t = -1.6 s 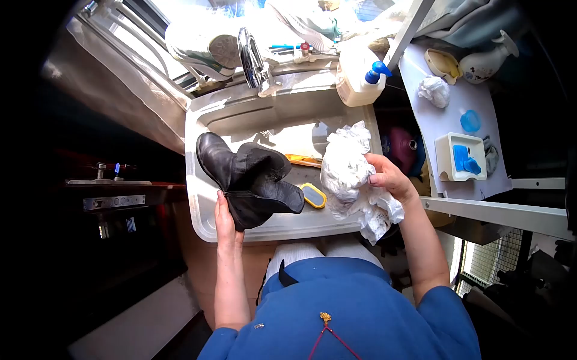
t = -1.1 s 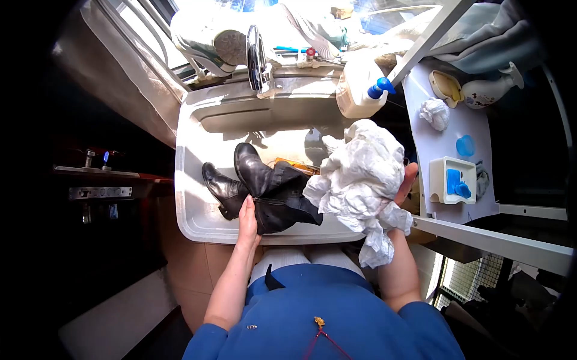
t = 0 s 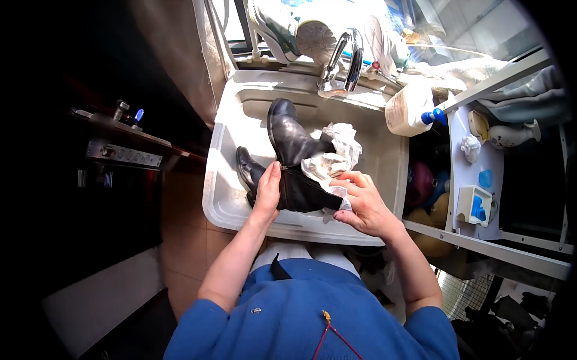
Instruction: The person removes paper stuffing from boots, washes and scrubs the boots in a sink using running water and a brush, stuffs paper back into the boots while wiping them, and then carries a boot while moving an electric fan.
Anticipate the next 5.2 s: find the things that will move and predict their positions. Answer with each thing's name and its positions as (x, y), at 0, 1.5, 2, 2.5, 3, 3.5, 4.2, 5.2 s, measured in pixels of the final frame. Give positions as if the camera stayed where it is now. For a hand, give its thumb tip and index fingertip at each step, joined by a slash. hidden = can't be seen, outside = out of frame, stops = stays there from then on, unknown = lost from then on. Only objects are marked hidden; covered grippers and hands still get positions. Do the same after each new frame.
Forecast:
black leather ankle boot: (295, 162) (295, 163) (285, 143) (288, 144) (275, 162) (283, 186) (281, 185) (293, 167)
crumpled white cloth: (332, 162) (316, 174) (303, 172) (301, 167) (356, 165) (312, 148) (314, 169) (377, 213)
left hand: (275, 163)/(290, 161) (270, 152)/(291, 160) (270, 155)/(290, 157) (269, 161)/(290, 162) (242, 165)/(265, 163) (263, 176)/(286, 175) (255, 183)/(276, 182) (284, 199)/(288, 177)
right hand: (331, 224)/(328, 191) (344, 180)/(320, 179) (300, 208)/(306, 196) (296, 187)/(308, 189) (380, 161)/(377, 160) (306, 206)/(301, 177) (307, 180)/(299, 171) (320, 204)/(310, 180)

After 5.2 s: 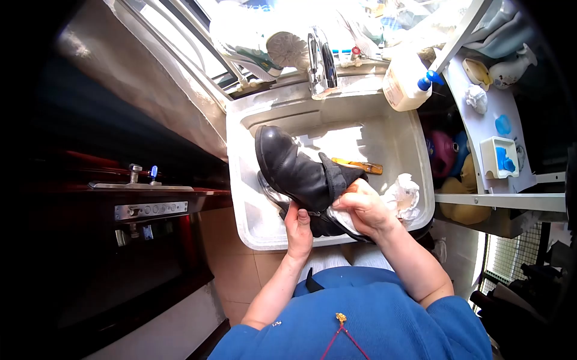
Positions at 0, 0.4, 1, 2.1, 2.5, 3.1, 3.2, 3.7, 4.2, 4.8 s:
black leather ankle boot: (305, 178) (311, 187) (328, 189) (306, 192) (280, 181) (267, 182) (273, 183) (268, 189) (269, 198) (325, 196)
crumpled white cloth: (397, 200) (411, 212) (411, 229) (356, 224) (322, 203) (399, 179) (388, 172) (355, 180) (345, 188) (336, 135)
left hand: (303, 211)/(304, 189) (239, 197)/(261, 144) (297, 197)/(290, 172) (306, 225)/(265, 160) (281, 207)/(238, 153) (243, 208)/(208, 161) (252, 208)/(216, 160) (251, 212)/(211, 171) (250, 216)/(222, 171) (319, 206)/(315, 155)
right hand: (338, 207)/(322, 186) (331, 220)/(321, 200) (367, 203)/(343, 177) (357, 165)/(335, 174) (335, 214)/(330, 164) (394, 155)/(371, 150) (388, 161)/(371, 157) (375, 168)/(363, 152) (363, 178)/(360, 153) (361, 163)/(358, 139)

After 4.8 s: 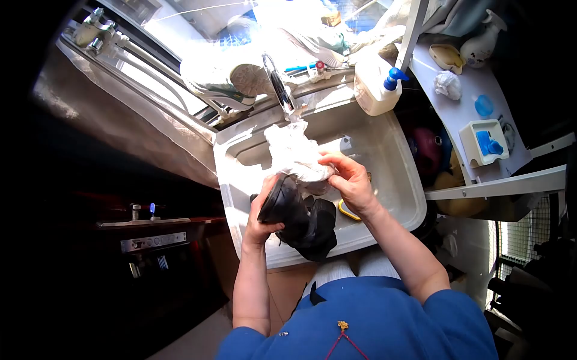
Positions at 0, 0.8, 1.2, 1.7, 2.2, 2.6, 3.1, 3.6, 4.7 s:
black leather ankle boot: (294, 216) (326, 221) (339, 217) (335, 228) (286, 206) (360, 295) outside outside outside
crumpled white cloth: (298, 157) (331, 146) (350, 153) (395, 146) (409, 210) (395, 281) outside outside outside
left hand: (285, 227)/(282, 178) (337, 237)/(328, 195) (347, 231)/(342, 192) (340, 241)/(329, 191) (251, 222)/(252, 163) (360, 286)/(367, 253) outside outside outside
right hand: (327, 179)/(319, 157) (344, 171)/(342, 161) (365, 179)/(357, 174) (430, 144)/(406, 129) (416, 224)/(424, 195) (398, 283)/(397, 262) outside/(402, 357) outside outside

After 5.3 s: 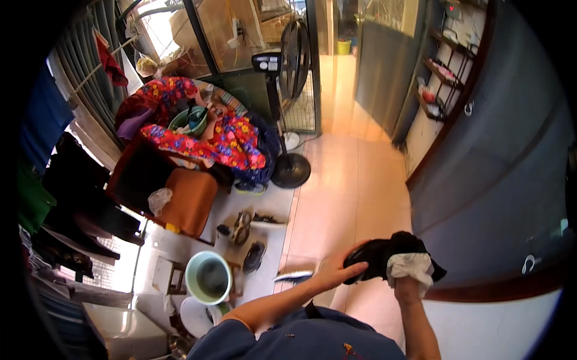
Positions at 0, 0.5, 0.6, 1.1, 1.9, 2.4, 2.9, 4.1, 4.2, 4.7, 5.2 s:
black leather ankle boot: (386, 256) (409, 191) (414, 182) (410, 124) (396, 112) (383, 107) (372, 111) (354, 95) (356, 94) stops
crumpled white cloth: (410, 268) (435, 197) (438, 186) (432, 120) (414, 109) (401, 103) (395, 103) (376, 88) stops
black pedestal fan: (278, 81) (278, 81) (278, 81) (276, 82) (296, 86) (296, 88) (275, 109) (280, 119) (277, 117) (252, 113) (245, 115)
left hand: (365, 265)/(366, 244) (307, 142)/(303, 139) (295, 133)/(287, 130) (280, 112)/(265, 109) (279, 100)/(269, 96) (281, 96)/(275, 93) (277, 99)/(276, 96) (272, 125)/(271, 125) (272, 126)/(270, 126) (269, 129)/(268, 130) (268, 137)/(268, 138)
right hand: (394, 264)/(400, 274) (428, 190)/(430, 188) (432, 180)/(434, 177) (426, 117)/(424, 116) (406, 107)/(405, 107) (394, 102)/(394, 101) (388, 99)/(391, 99) (367, 86)/(370, 85) (369, 86)/(373, 84) (371, 85)/(375, 85) (368, 86)/(370, 83)

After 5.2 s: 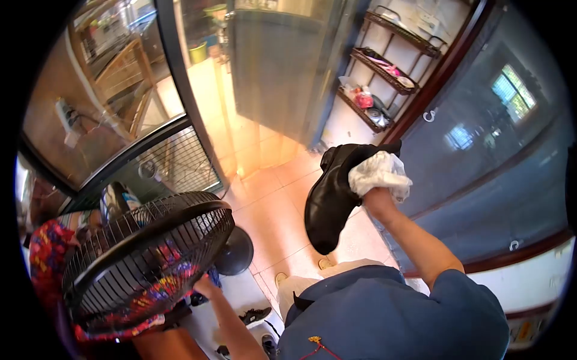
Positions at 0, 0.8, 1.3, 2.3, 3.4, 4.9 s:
black leather ankle boot: (337, 191) (330, 302) outside outside outside hidden
crumpled white cloth: (380, 175) (342, 262) outside outside outside hidden
left hand: (205, 270)/(203, 268) (360, 322)/(311, 314) outside outside outside unknown
right hand: (356, 179)/(356, 169) (341, 288)/(341, 287) outside outside outside unknown

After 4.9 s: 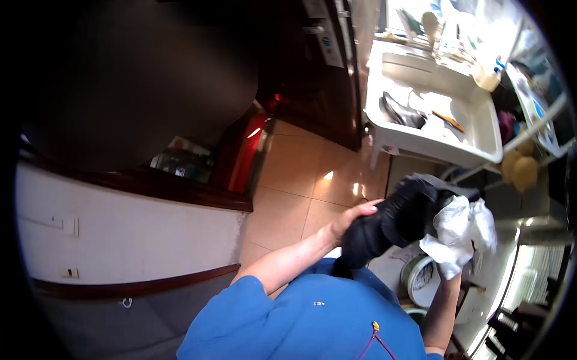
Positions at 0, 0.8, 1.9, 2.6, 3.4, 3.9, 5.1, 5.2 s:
black leather ankle boot: (395, 220) (409, 110) (467, 64) (433, 48) (416, 53) (434, 30) (421, 79) (419, 81)
crumpled white cloth: (460, 232) (451, 107) (481, 97) (449, 99) (462, 64) (457, 78) (499, 82) (495, 86)
left hand: (375, 208)/(398, 204) (403, 97)/(416, 100) (468, 71)/(451, 56) (448, 55)/(411, 28) (425, 38)/(383, 27) (439, 23)/(404, 8) (404, 57)/(416, 69) (402, 59)/(416, 72)
right hand: (424, 241)/(437, 212) (427, 119)/(418, 113) (469, 79)/(463, 78) (456, 101)/(447, 90) (459, 57)/(449, 51) (450, 92)/(447, 83) (502, 85)/(496, 79) (500, 85)/(494, 81)

